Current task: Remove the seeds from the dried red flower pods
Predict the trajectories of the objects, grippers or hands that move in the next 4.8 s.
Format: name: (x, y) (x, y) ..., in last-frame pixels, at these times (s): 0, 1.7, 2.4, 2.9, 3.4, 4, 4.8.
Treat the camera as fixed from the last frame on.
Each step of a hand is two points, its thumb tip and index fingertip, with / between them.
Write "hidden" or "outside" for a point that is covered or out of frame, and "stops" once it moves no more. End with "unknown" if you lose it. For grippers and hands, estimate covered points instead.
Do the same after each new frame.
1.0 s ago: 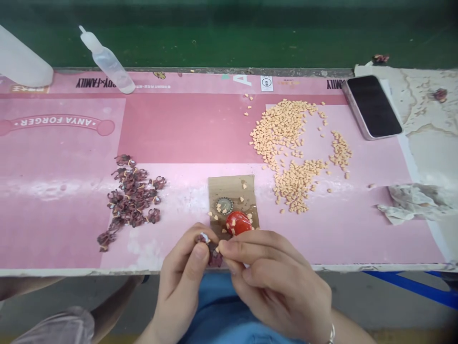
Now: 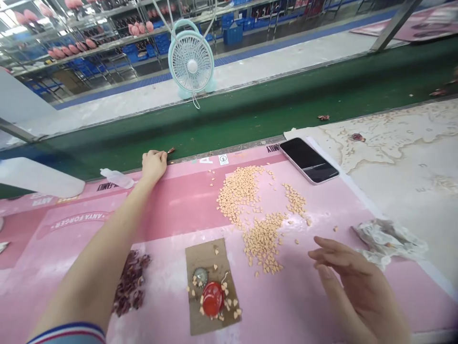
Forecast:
dark red pod-like piece: (170, 151) (207, 166) stops
small beige seed: hidden hidden hidden hidden hidden outside (218, 305)
right hand: (318, 265)/(318, 262) (298, 248)/(297, 247) (287, 246)/(284, 248) outside outside outside (227, 303)/(225, 338)

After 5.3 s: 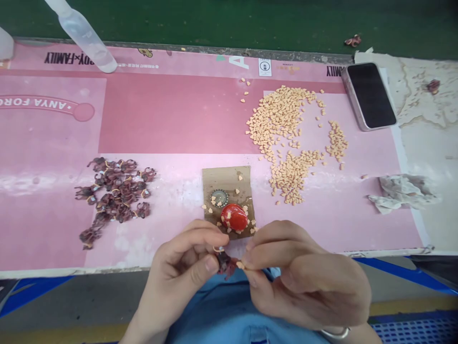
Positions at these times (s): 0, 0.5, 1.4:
dark red pod-like piece: (224, 261) (231, 255) (163, 23)
left hand: (221, 254)/(227, 242) (229, 251)/(230, 241) outside

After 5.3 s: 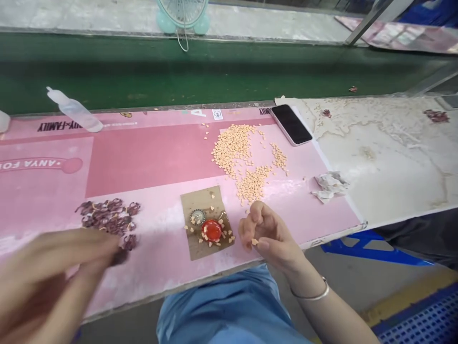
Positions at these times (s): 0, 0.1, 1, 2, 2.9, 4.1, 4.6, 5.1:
dark red pod-like piece: hidden (161, 279) (197, 268) (175, 258) (177, 259) (169, 282) (172, 282) (176, 275)
small beige seed: (255, 242) (253, 247) (225, 258) (223, 232) (223, 234) (210, 293) (211, 299) (210, 291)
right hand: (258, 245)/(258, 226) (255, 252)/(257, 229) (221, 261)/(237, 259) (227, 235)/(231, 235) (226, 238)/(230, 242) (206, 299)/(218, 282) (209, 299)/(208, 305) (212, 290)/(209, 292)

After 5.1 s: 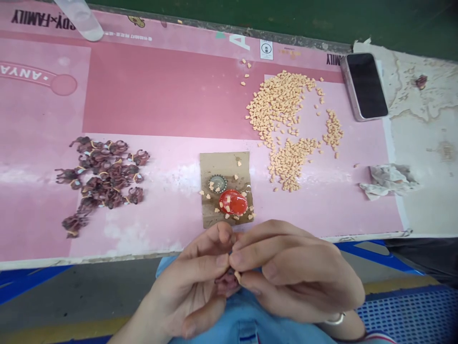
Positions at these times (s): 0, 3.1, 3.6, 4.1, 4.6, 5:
dark red pod-like piece: hidden hidden hidden (141, 188) (240, 258) (242, 246)
small beige seed: hidden hidden hidden (296, 212) (238, 265) (243, 253)
right hand: (236, 272)/(243, 283) (308, 185)/(299, 188) (304, 187)/(299, 192) (292, 208)/(297, 217) (243, 247)/(239, 268) (247, 234)/(246, 255)

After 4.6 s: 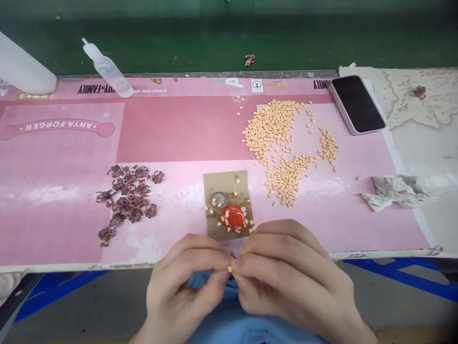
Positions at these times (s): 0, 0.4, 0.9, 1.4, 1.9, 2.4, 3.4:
dark red pod-like piece: (232, 264) (235, 255) (197, 240) (203, 236) (213, 239) (215, 239) (223, 248)
small beige seed: (230, 269) (235, 259) (242, 219) (241, 219) (241, 221) (244, 223) (230, 244)
left hand: (225, 264)/(231, 272) (225, 254)/(234, 259) (185, 240)/(186, 237) (196, 241)/(195, 239) (203, 245)/(209, 254) (205, 246)/(210, 255) (217, 251)/(218, 269)
right hand: (236, 255)/(230, 271) (240, 244)/(236, 261) (250, 215)/(242, 226) (249, 217)/(240, 227) (248, 217)/(240, 228) (253, 216)/(243, 229) (238, 232)/(233, 249)

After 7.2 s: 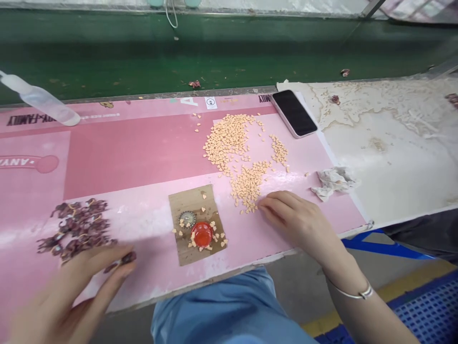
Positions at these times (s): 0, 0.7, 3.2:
dark red pod-like piece: hidden (168, 300) (140, 281)
right hand: (265, 204)/(261, 207) (201, 270)/(196, 284) (257, 232)/(242, 237)

